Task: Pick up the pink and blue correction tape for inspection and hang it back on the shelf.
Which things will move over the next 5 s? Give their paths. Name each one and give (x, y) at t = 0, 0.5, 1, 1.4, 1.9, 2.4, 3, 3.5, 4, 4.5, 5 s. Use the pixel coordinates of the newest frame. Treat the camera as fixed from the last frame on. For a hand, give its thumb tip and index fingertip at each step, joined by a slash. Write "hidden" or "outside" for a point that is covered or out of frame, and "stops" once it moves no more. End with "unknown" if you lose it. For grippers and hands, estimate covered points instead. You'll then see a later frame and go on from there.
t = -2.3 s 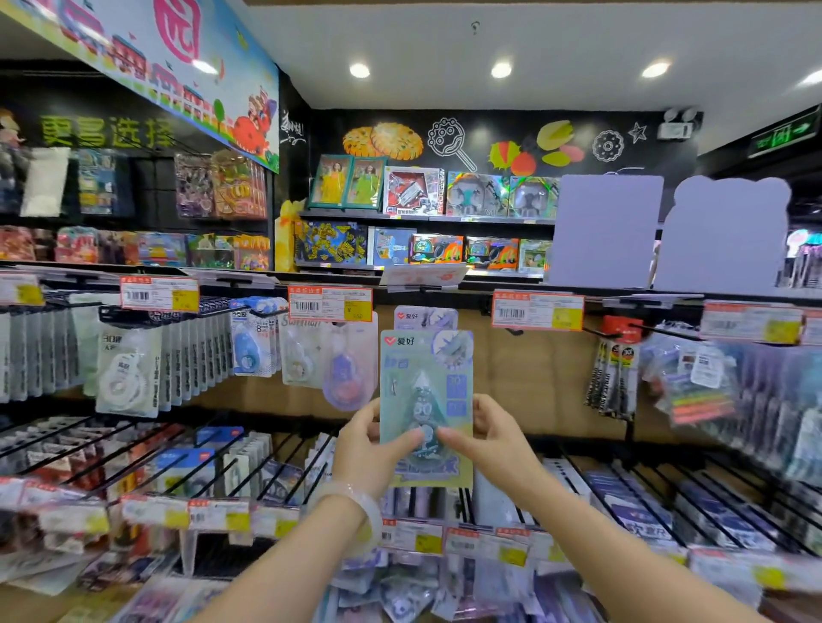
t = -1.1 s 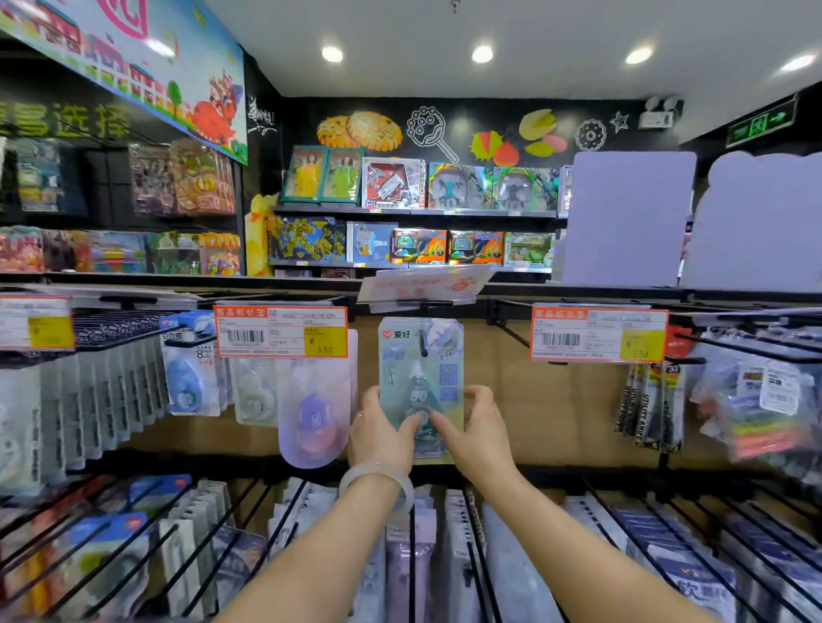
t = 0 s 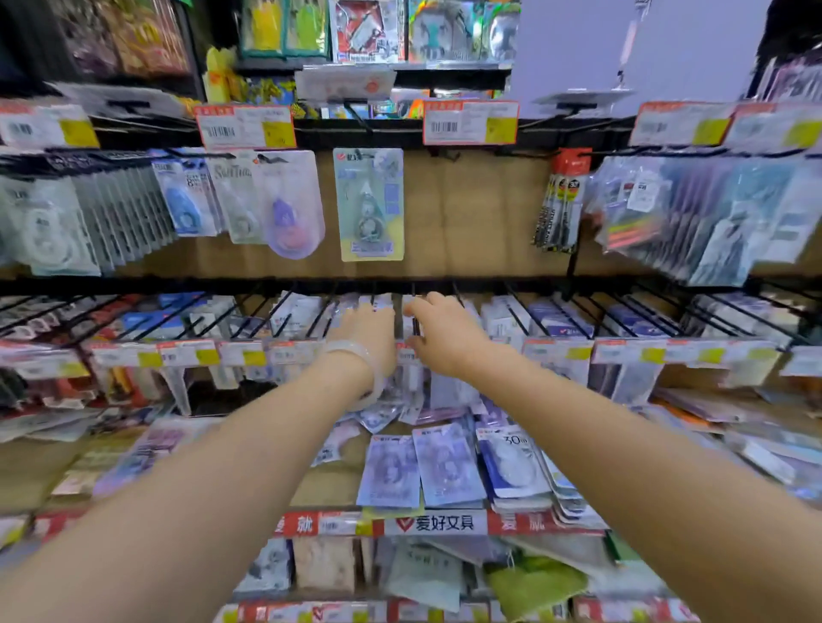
purple correction tape pack: (389, 471) (389, 471) (389, 471) (394, 471) (395, 475) (382, 465) (368, 458) (343, 388) (305, 274) (278, 241) (284, 244)
purple correction tape pack: (448, 464) (448, 464) (448, 464) (442, 464) (443, 461) (440, 453) (452, 451) (445, 383) (398, 262) (363, 224) (368, 223)
left hand: (384, 344)/(382, 320) (376, 466)/(378, 448) (382, 475)/(374, 459) (394, 467)/(369, 462) (392, 472)/(369, 474) (385, 475)/(370, 475) (369, 478)/(367, 463) (344, 408)/(335, 392) (307, 293)/(297, 278) (282, 259)/(273, 247) (282, 266)/(275, 253)
right hand: (409, 331)/(409, 307) (448, 464)/(448, 442) (443, 475)/(451, 454) (440, 469)/(461, 450) (443, 463)/(469, 449) (446, 462)/(460, 455) (465, 462)/(476, 448) (459, 400)/(471, 379) (415, 276)/(426, 257) (377, 241)/(388, 223) (381, 240)/(391, 224)

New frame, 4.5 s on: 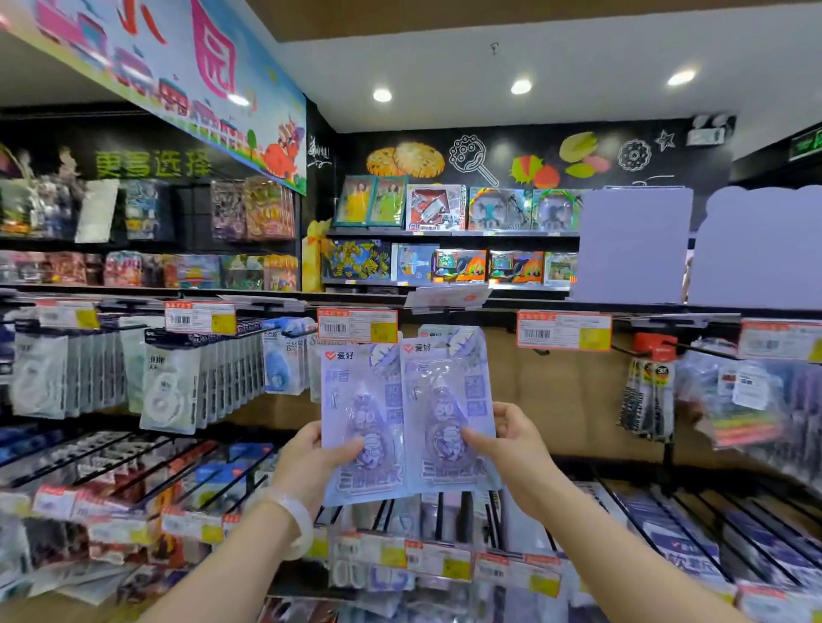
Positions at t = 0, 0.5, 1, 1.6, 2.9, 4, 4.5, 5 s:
purple correction tape pack: (363, 423) (366, 422) (370, 439) (401, 445) (446, 401) (445, 379) (447, 390) (447, 390)
purple correction tape pack: (448, 411) (450, 406) (449, 384) (448, 363) (448, 363) hidden hidden hidden
left hand: (364, 441)/(357, 426) (362, 444)/(356, 429) (365, 458)/(357, 443) (403, 465)/(392, 448) (443, 418)/(422, 392) (440, 420)/(408, 383) (454, 528)/(447, 494) outside
right hand: (461, 429)/(471, 408) (461, 423)/(471, 405) (457, 399)/(465, 389) (433, 425)/(446, 421) (453, 421)/(468, 394) (462, 426)/(481, 393) (491, 519)/(487, 474) outside

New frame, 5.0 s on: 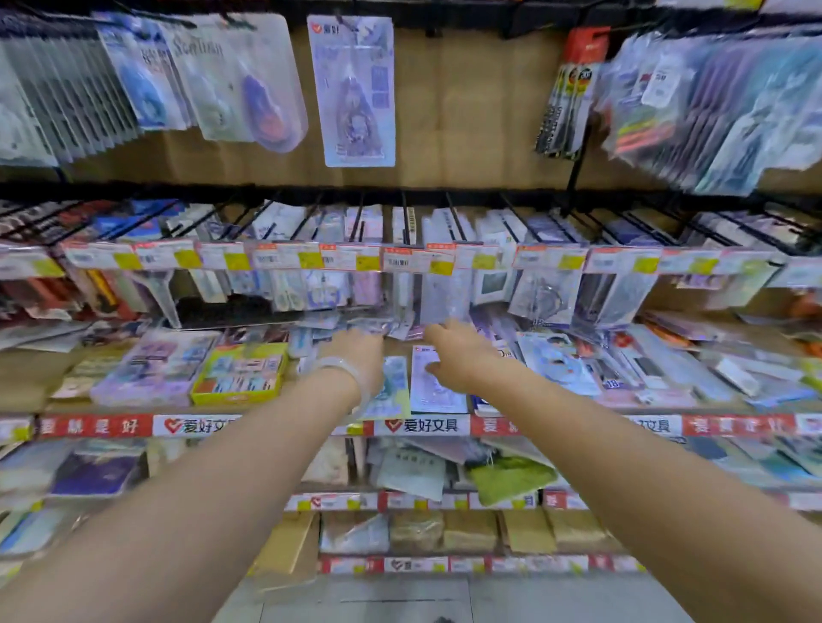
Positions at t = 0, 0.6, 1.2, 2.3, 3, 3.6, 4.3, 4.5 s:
green and yellow correction tape pack: (389, 388) (389, 388) (382, 385) (374, 363) (367, 288) (292, 160) (252, 119) (261, 119)
purple correction tape pack: (435, 382) (435, 382) (433, 378) (435, 349) (460, 270) (383, 125) (331, 79) (334, 80)
left hand: (371, 367)/(370, 345) (366, 402)/(357, 395) (384, 397)/(354, 392) (374, 384)/(358, 370) (368, 315)/(346, 284) (298, 193)/(271, 155) (259, 153)/(230, 114) (267, 155)/(240, 115)
right hand: (430, 360)/(430, 334) (427, 392)/(440, 364) (429, 379)/(457, 361) (437, 365)/(450, 349) (458, 289)/(480, 261) (389, 157)/(411, 125) (346, 119)/(365, 86) (348, 123)/(367, 88)

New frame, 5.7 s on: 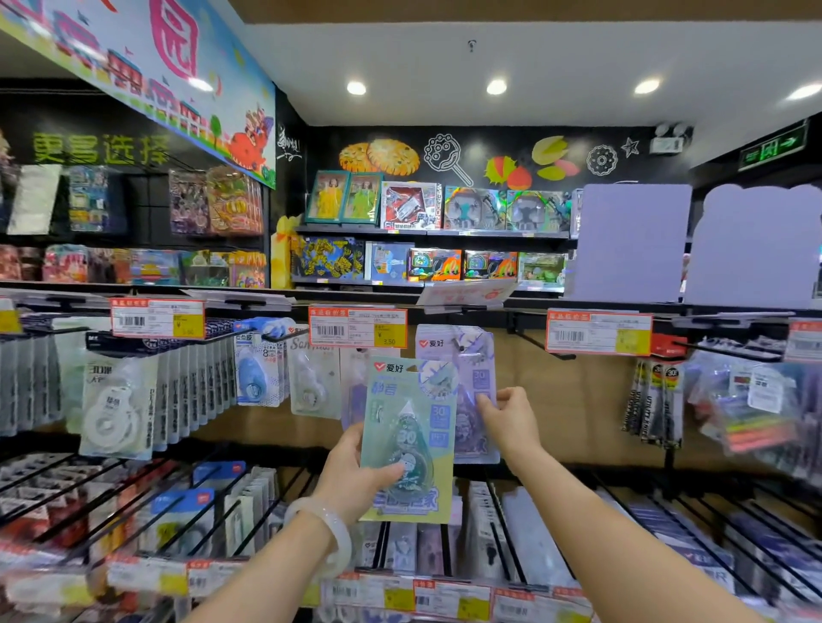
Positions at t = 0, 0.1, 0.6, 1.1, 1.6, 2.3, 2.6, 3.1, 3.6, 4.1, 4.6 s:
green and yellow correction tape pack: (408, 439) (410, 441) (447, 463) (479, 446) (479, 413) (459, 414) (458, 414) (452, 408) (453, 397) (447, 399) (447, 399)
purple correction tape pack: (462, 392) (462, 391) (468, 336) (468, 336) (468, 336) (468, 336) (468, 336) (468, 336) (468, 336) hidden hidden
left hand: (405, 466)/(390, 425) (408, 466)/(396, 427) (447, 496)/(427, 450) (484, 482)/(458, 431) (483, 439)/(456, 379) (457, 447)/(415, 384) (456, 446)/(414, 381) (451, 431)/(415, 377) (451, 420)/(419, 373) (461, 477)/(433, 412) outside/(542, 571)
right hand: (480, 392)/(495, 394) (478, 392)/(497, 394) (464, 457)/(482, 437) (501, 472)/(520, 427) (495, 433)/(516, 369) (473, 444)/(502, 380) (470, 444)/(501, 383) (459, 430)/(485, 376) (459, 421)/(481, 367) (490, 473)/(495, 420) outside/(586, 575)

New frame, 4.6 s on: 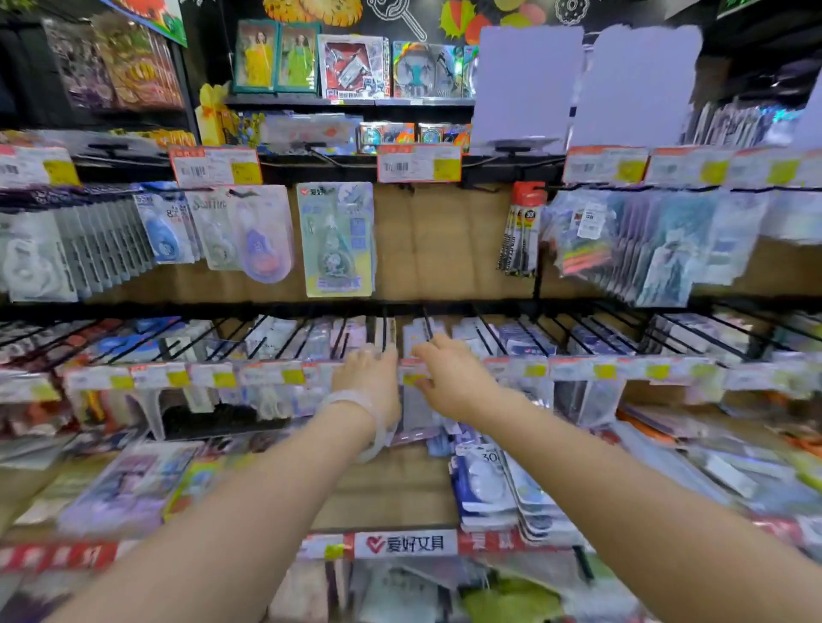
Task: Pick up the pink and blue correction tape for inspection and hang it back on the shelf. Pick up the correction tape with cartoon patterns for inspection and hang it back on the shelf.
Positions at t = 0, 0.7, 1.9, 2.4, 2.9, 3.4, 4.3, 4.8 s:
white and blue 30m correction tape pack: (484, 475) (484, 475) (449, 479) (406, 485) (403, 477) (407, 485) (430, 362) (373, 304)
white and blue 30m correction tape pack: hidden hidden (489, 479) (473, 479) (467, 475) (474, 462) (534, 361) (468, 274)
left hand: (389, 397)/(387, 351) (457, 508)/(451, 476) (454, 473)/(437, 480) (412, 489)/(403, 478) (410, 482)/(397, 471) (419, 497)/(398, 501) (456, 396)/(424, 379) (392, 326)/(364, 315)
right hand: (419, 376)/(416, 349) (513, 501)/(512, 478) (496, 454)/(496, 448) (465, 493)/(480, 475) (450, 496)/(480, 475) (456, 495)/(492, 456) (506, 411)/(528, 359) (445, 317)/(478, 277)

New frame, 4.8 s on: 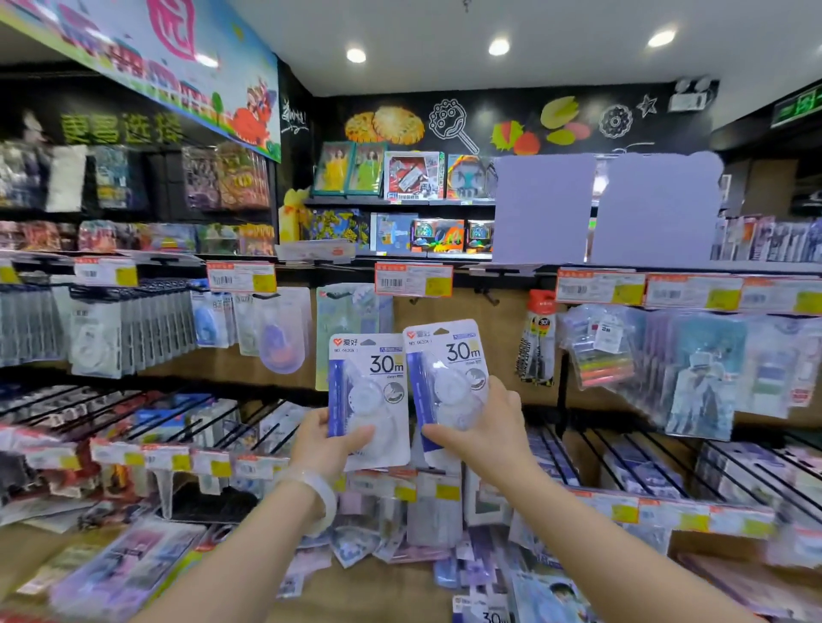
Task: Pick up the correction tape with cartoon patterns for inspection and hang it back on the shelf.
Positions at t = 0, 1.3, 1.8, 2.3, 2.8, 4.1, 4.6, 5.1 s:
white and blue 30m correction tape pack: (369, 401) (356, 384) (384, 384) (413, 358) (410, 351) (418, 341) stops
white and blue 30m correction tape pack: (448, 385) (417, 337) (413, 318) hidden hidden hidden hidden hidden
left hand: (374, 429)/(351, 415) (356, 409)/(340, 396) (385, 409)/(368, 395) (414, 386)/(392, 369) (412, 370)/(400, 358) (437, 448)/(430, 423) outside/(458, 587) outside
right hand: (423, 427)/(467, 386) (392, 361)/(444, 316) (405, 372)/(421, 370) (417, 384)/(443, 349) (413, 370)/(436, 339) (455, 450)/(458, 433) outside/(523, 597) outside/(564, 594)

